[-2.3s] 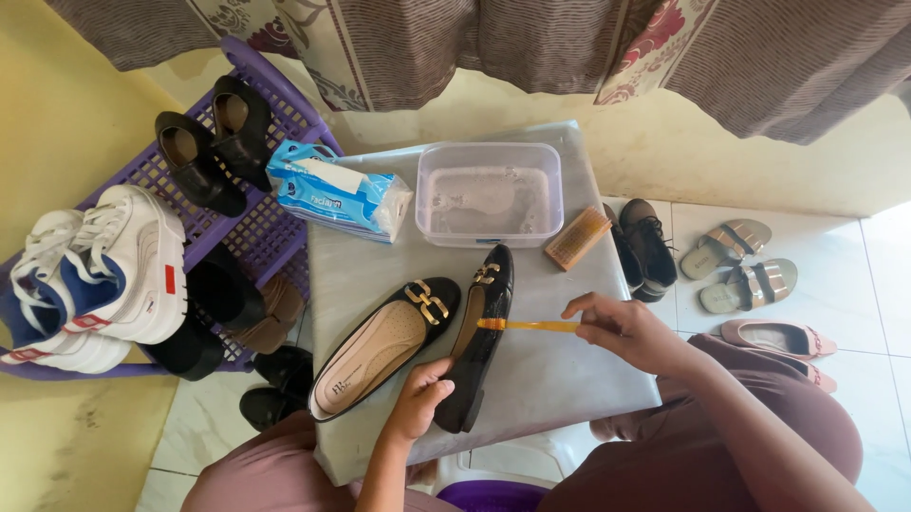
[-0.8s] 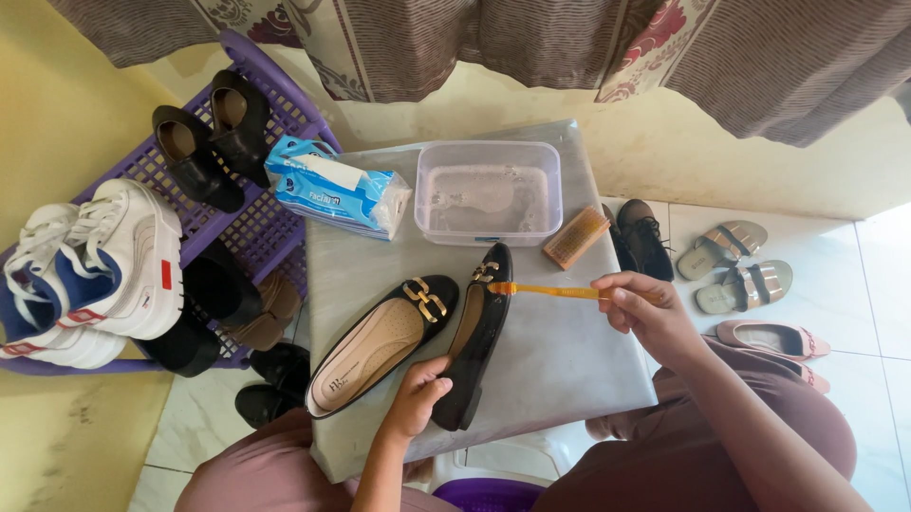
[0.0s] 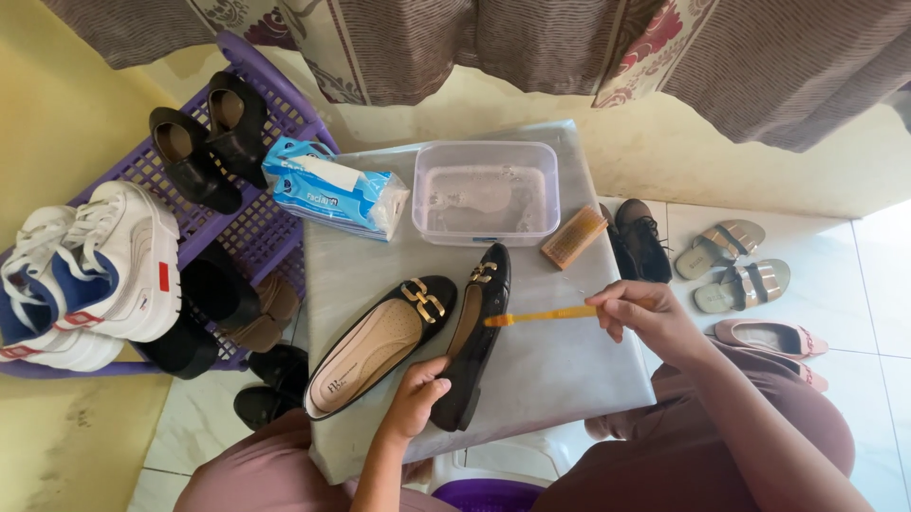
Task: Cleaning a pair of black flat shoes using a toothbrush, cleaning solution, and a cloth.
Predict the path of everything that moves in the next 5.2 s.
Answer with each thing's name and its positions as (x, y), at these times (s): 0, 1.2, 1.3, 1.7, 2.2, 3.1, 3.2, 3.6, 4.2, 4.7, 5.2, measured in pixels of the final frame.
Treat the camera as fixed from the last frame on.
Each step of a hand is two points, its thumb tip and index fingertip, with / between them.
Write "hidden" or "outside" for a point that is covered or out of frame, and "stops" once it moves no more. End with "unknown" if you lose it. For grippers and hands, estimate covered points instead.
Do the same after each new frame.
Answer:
right hand: (609, 304)/(590, 305) (597, 322)/(583, 317) (599, 314)/(582, 308) (598, 315)/(575, 306) (599, 315)/(574, 305) (599, 325)/(576, 318) (607, 315)/(583, 300) (605, 323)/(577, 317) (614, 308)/(588, 296) (603, 321)/(577, 313) (602, 314)/(578, 303)

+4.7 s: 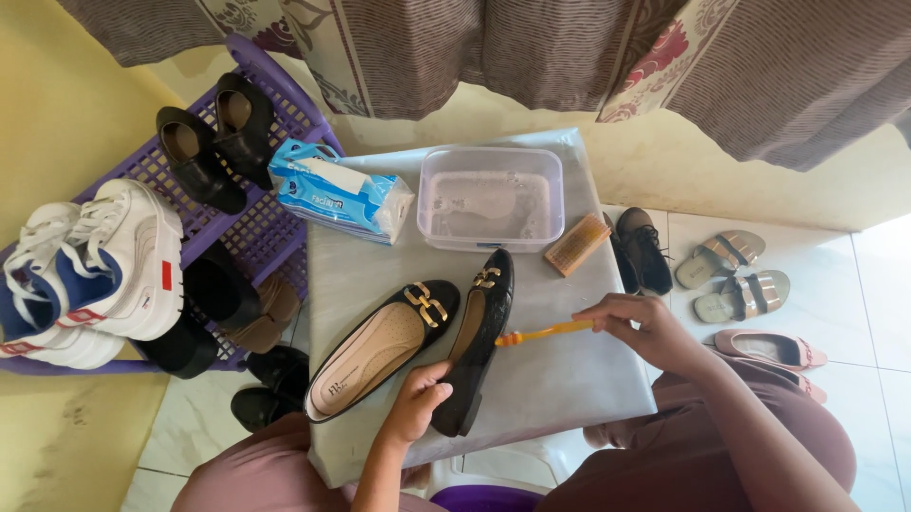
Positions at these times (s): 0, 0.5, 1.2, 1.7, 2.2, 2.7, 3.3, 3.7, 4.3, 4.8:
orange toothbrush: (552, 330) (551, 319) (550, 312) (535, 331) (526, 373) (536, 341) (532, 348) (546, 330) (556, 309) (548, 311)
left hand: (447, 391)/(456, 393) (447, 390)/(456, 392) (446, 390)/(451, 395) (444, 391)/(450, 395) (442, 395)/(443, 403) stops
right hand: (604, 328)/(579, 320) (603, 321)/(579, 310) (600, 319)/(584, 313) (582, 331)/(572, 328) (576, 363)/(564, 362) (584, 335)/(574, 332) (585, 346)/(569, 340) (588, 337)/(577, 331) (603, 315)/(596, 308) (596, 320)/(583, 313)

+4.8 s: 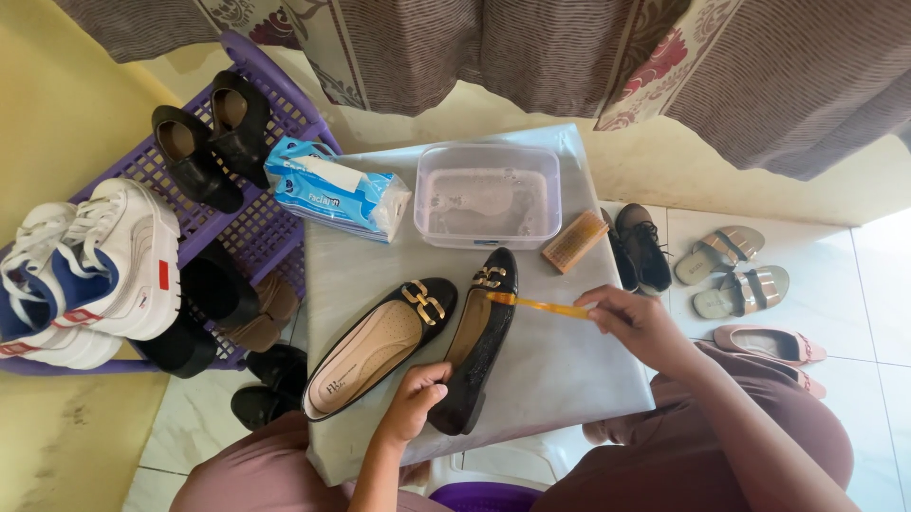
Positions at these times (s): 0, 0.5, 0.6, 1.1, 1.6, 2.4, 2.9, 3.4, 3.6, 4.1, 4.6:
orange toothbrush: (547, 307) (544, 315) (539, 336) (515, 376) (521, 375) (523, 377) (542, 348) (561, 294) (562, 305) (559, 327) (543, 350)
right hand: (595, 316)/(581, 309) (594, 324)/(581, 320) (586, 336)/(573, 337) (567, 371)/(554, 367) (576, 365)/(559, 360) (575, 368)/(560, 364) (593, 344)/(577, 342) (614, 304)/(606, 298) (612, 312)/(603, 308) (605, 328)/(594, 330) (589, 342)/(586, 347)

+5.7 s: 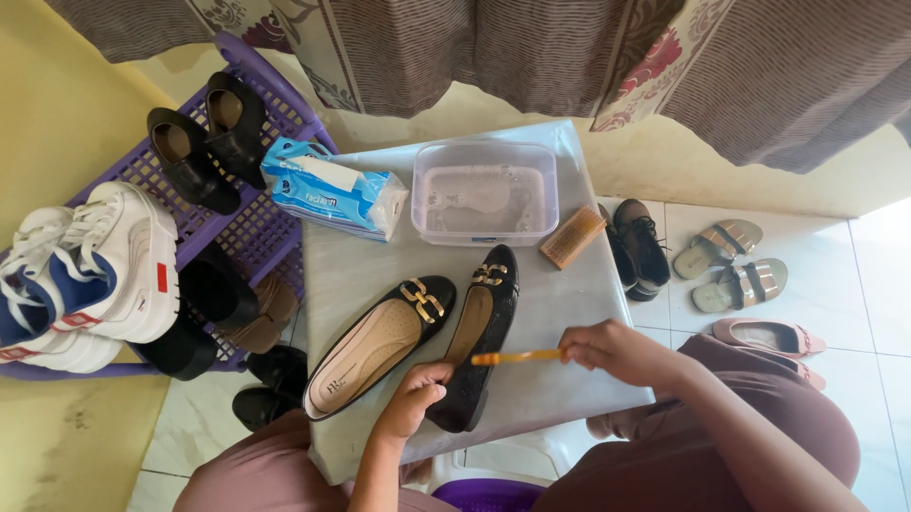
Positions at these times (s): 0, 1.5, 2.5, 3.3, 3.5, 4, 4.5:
orange toothbrush: (527, 356) (544, 309) (539, 323) (538, 319) (529, 335) (535, 327) (538, 300)
right hand: (575, 355)/(568, 362) (587, 320)/(590, 331) (581, 335)/(584, 344) (583, 329)/(585, 337) (577, 344)/(576, 353) (583, 335)/(584, 346) (587, 318)/(581, 322)

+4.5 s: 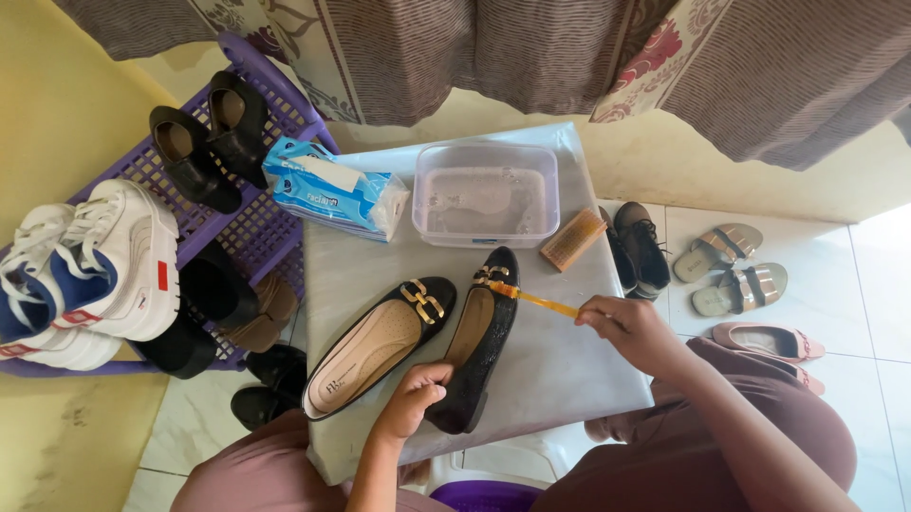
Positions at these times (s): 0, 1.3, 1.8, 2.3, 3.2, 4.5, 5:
orange toothbrush: (539, 302) (561, 284) (568, 279) (564, 292) (557, 318) (539, 331) (530, 346)
right hand: (588, 320)/(582, 324) (607, 313)/(597, 296) (641, 295)/(623, 283) (624, 294)/(609, 291) (609, 315)/(596, 314) (588, 339)/(573, 338) (585, 354)/(565, 348)

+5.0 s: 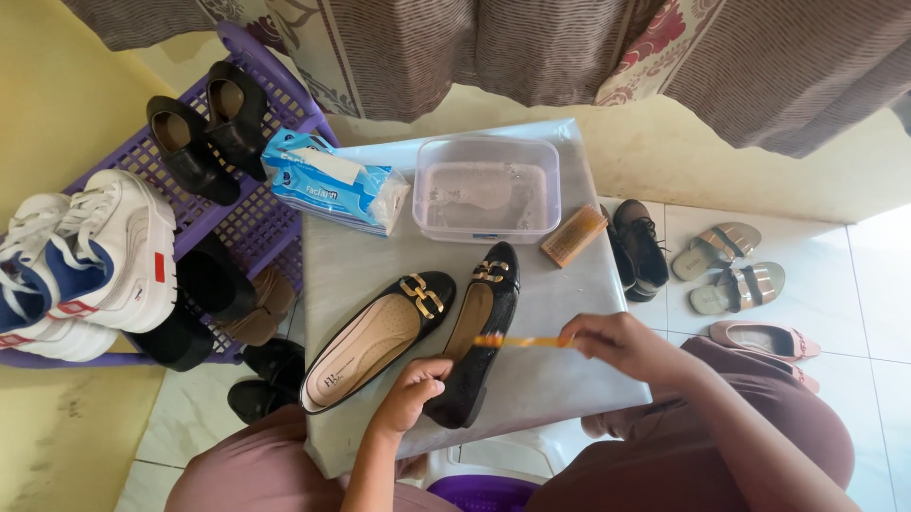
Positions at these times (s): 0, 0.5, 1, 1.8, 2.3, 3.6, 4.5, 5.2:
orange toothbrush: (530, 341) (515, 365) (531, 338) (525, 353) (521, 355) (525, 340) (536, 323) (534, 322)
right hand: (585, 349)/(565, 344) (561, 370)/(551, 372) (582, 350)/(569, 348) (572, 359)/(559, 366) (569, 361)/(556, 362) (573, 355)/(568, 362) (576, 337)/(579, 342) (572, 334)/(559, 318)

